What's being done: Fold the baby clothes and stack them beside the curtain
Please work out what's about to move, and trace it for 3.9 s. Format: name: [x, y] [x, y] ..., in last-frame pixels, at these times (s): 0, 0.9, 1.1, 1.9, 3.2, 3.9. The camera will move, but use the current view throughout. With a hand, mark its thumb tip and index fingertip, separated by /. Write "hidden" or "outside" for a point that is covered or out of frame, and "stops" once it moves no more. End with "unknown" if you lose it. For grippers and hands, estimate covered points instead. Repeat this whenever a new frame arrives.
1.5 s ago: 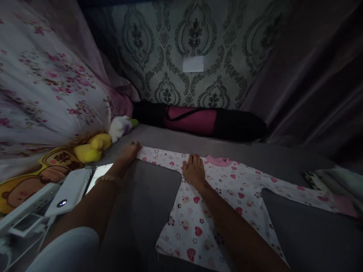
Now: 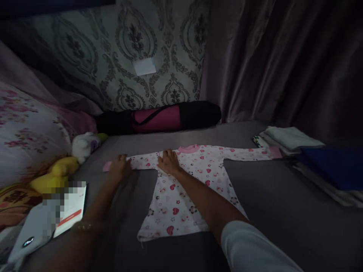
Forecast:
right hand: [160, 157]/[163, 152] [225, 228]/[211, 206] [237, 254]/[219, 225] [185, 212]/[178, 193] [222, 157]/[223, 150] [205, 157]/[205, 148]

